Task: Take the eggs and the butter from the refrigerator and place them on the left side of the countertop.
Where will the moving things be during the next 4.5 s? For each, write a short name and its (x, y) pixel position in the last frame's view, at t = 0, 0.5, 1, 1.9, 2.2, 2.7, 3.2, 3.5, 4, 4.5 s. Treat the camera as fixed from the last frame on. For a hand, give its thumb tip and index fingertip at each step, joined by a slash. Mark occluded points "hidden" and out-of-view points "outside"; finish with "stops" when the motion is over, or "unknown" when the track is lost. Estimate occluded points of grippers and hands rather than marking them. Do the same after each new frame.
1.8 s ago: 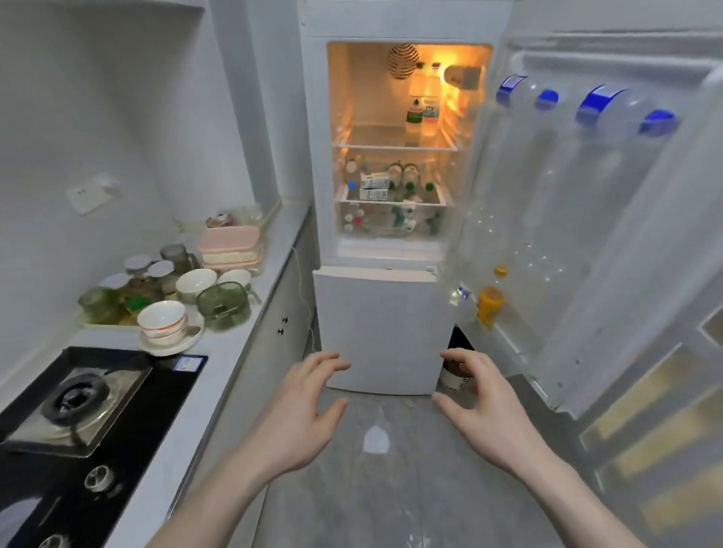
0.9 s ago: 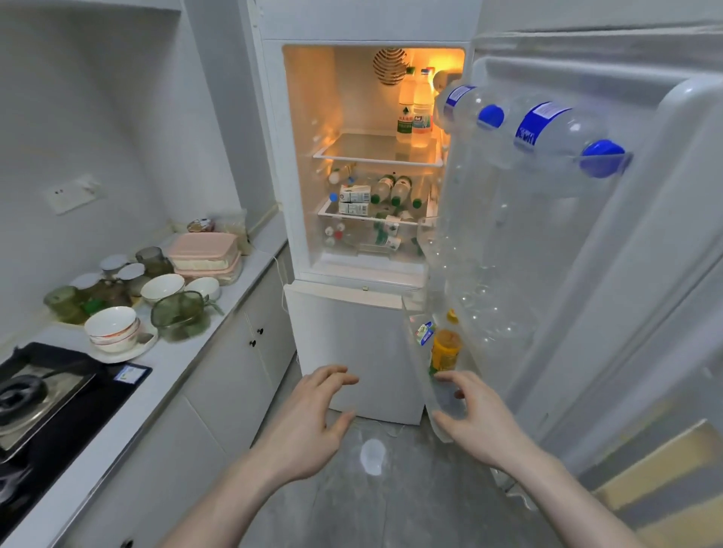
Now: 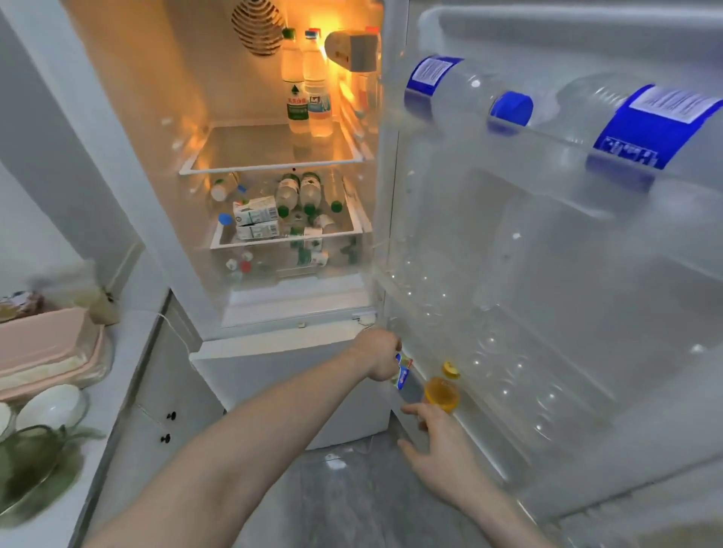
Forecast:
gold and blue butter packet: (401, 371) (402, 373) (380, 337) (280, 371) (270, 382) (250, 448) outside outside hidden hidden
gold and blue butter packet: hidden hidden (388, 374) hidden hidden (316, 393) outside outside hidden hidden
left hand: (391, 361)/(395, 352) (395, 369)/(393, 362) (374, 336)/(372, 331) (269, 368)/(269, 368) (259, 382)/(259, 381) (240, 460)/(241, 457) outside outside unknown
right hand: (400, 440)/(401, 406) (396, 426)/(399, 397) (386, 386)/(382, 361) (389, 361)/(394, 365) (389, 352)/(386, 347) (326, 387)/(315, 376) outside outside unknown

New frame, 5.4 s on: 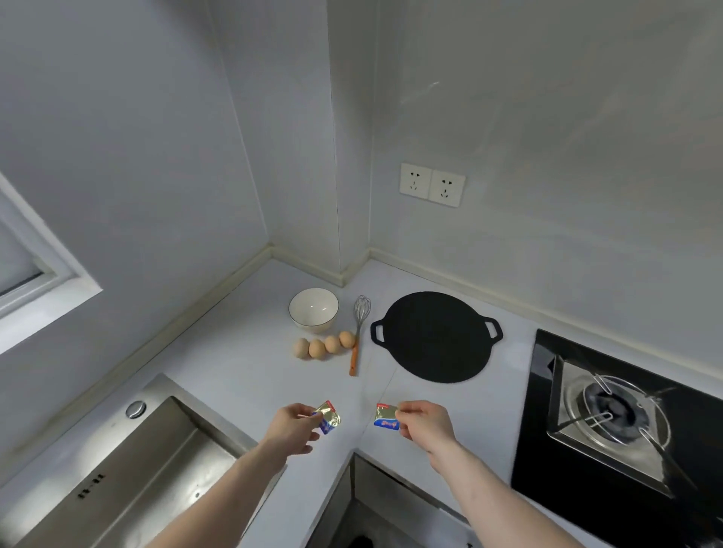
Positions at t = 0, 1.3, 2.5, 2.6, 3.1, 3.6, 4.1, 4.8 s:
gold and blue butter packet: (328, 417) (317, 382) hidden hidden hidden hidden hidden hidden
gold and blue butter packet: (387, 416) (337, 377) hidden hidden hidden hidden hidden hidden
left hand: (320, 416)/(317, 419) (309, 392)/(313, 381) unknown
right hand: (401, 419)/(398, 410) (367, 395)/(358, 382) unknown

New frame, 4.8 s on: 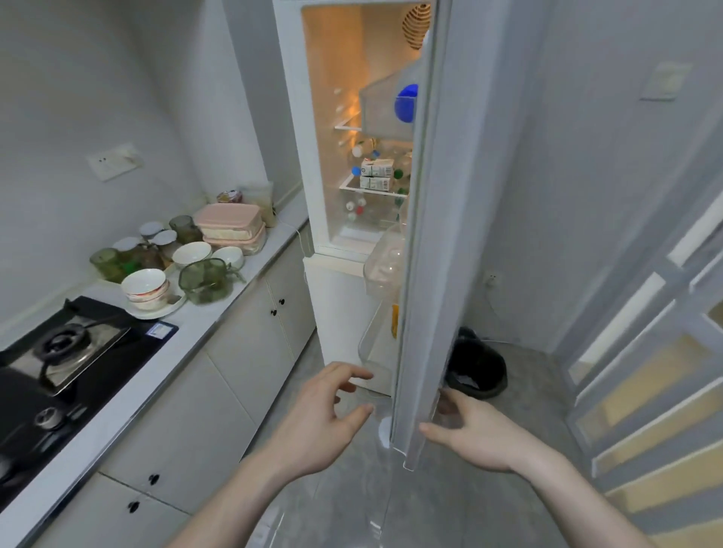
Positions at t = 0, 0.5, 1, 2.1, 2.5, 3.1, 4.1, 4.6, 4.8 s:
white upper refrigerator door: (452, 209) (348, 144) (347, 131) (383, 120) (385, 117) (376, 105) hidden hidden hidden
left hand: (369, 402)/(374, 378) (296, 324)/(289, 278) (264, 257)/(238, 212) (302, 183)/(273, 154) (306, 185)/(294, 156) (303, 190)/(300, 164) outside outside outside
right hand: (416, 423)/(430, 387) (343, 346)/(354, 315) (330, 289)/(338, 266) (351, 199)/(346, 182) (348, 196)/(343, 179) (336, 193)/(331, 176) outside outside outside

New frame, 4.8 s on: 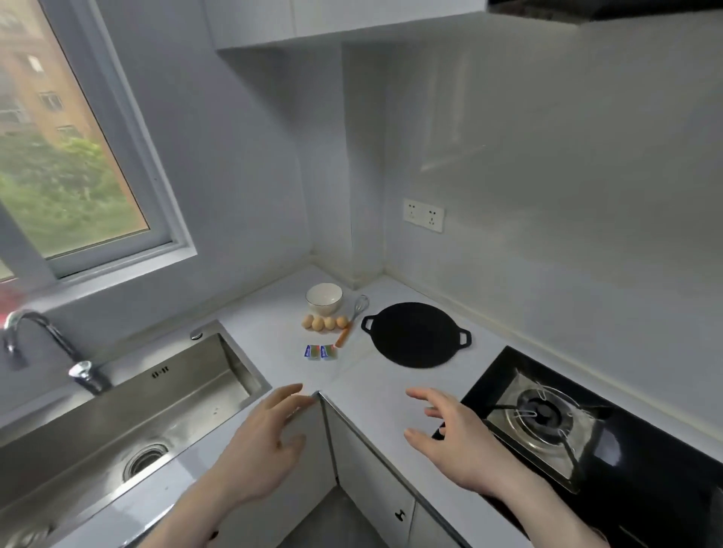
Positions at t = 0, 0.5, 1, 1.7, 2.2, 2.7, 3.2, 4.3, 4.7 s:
brown egg: (330, 322) (330, 322) (330, 322) (330, 322) (331, 322) (349, 306) (439, 312) (460, 314) (458, 313)
brown egg: (341, 322) (341, 322) (341, 322) (340, 318) (341, 323) (378, 312) (466, 329) (470, 322) (473, 321)
left hand: (301, 434)/(318, 401) (307, 361)/(314, 341) (312, 324)/(320, 316) (324, 318)/(331, 310) (323, 323)/(328, 320) (349, 303)/(351, 293) (433, 311)/(438, 300) (453, 316)/(455, 304) (438, 312)/(441, 301)
right hand: (409, 427)/(407, 388) (372, 348)/(371, 328) (344, 320)/(347, 310) (339, 313)/(342, 303) (338, 319)/(338, 312) (370, 307)/(375, 299) (455, 322)/(462, 320) (464, 318)/(467, 315) (461, 316)/(463, 309)

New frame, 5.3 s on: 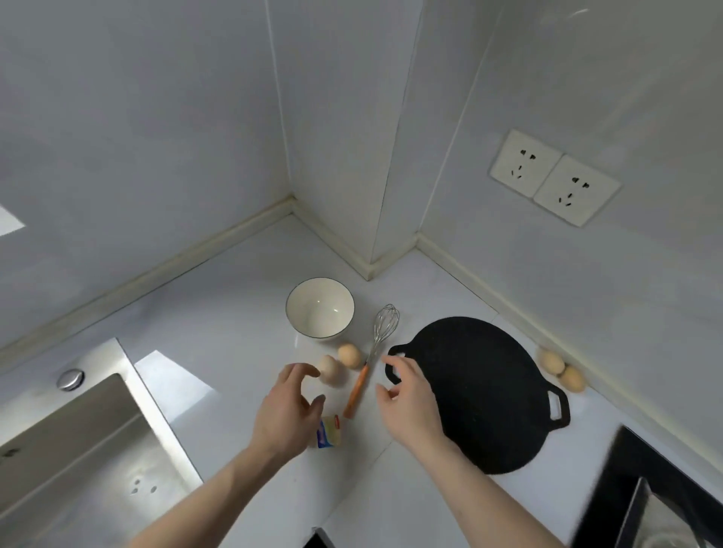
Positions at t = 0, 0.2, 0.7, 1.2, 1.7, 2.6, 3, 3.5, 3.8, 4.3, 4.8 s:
pale beige egg: (329, 368) (329, 368) (322, 369) (319, 375) (478, 383) (586, 408) stops
brown egg: (350, 356) (346, 356) (343, 367) (368, 370) (540, 405) (611, 422) (605, 420) (607, 415) stops
left hand: (319, 396)/(318, 378) (317, 383)/(310, 357) (322, 376)/(321, 357) (327, 390)/(321, 362) (487, 405)/(482, 363) (575, 415)/(588, 389) (569, 414)/(585, 388) (566, 410)/(578, 393) (540, 422)/(553, 405) (293, 458)/(295, 430) (284, 442)/(289, 426)
right hand: (380, 385)/(381, 358) (347, 369)/(346, 341) (344, 372)/(336, 355) (359, 378)/(366, 354) (530, 403)/(545, 396) (608, 419)/(614, 419) (601, 417)/(607, 416) (604, 420)/(618, 411) (593, 440)/(606, 424) (381, 458)/(381, 432) (314, 443)/(324, 418)

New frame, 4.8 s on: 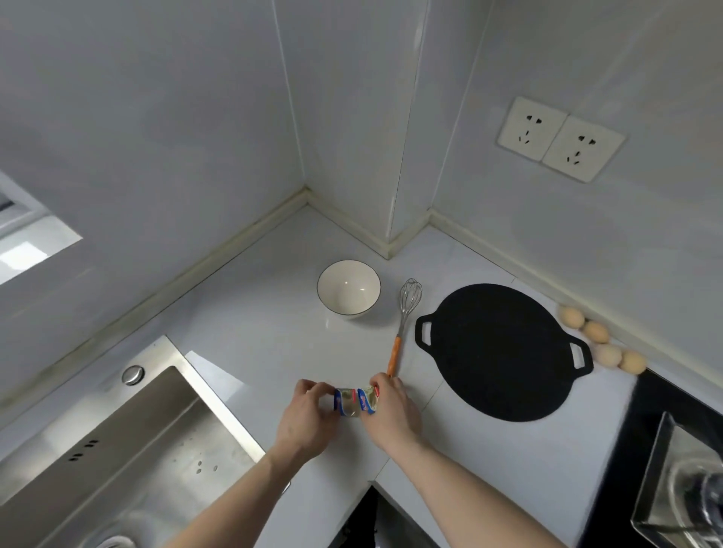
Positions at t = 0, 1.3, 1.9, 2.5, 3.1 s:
gold and blue butter packet: (347, 401) (567, 415) (586, 418) (601, 395) (600, 392)
gold and blue butter packet: (368, 400) (626, 422) (634, 408) (629, 396) (630, 397)
left hand: (337, 409)/(338, 395) (560, 419)/(553, 400) (567, 422)/(572, 397) (589, 399)/(583, 376) (560, 392)/(553, 354)
right hand: (363, 408)/(369, 385) (628, 434)/(630, 419) (637, 419)/(635, 407) (637, 408)/(628, 390) (611, 438)/(592, 396)

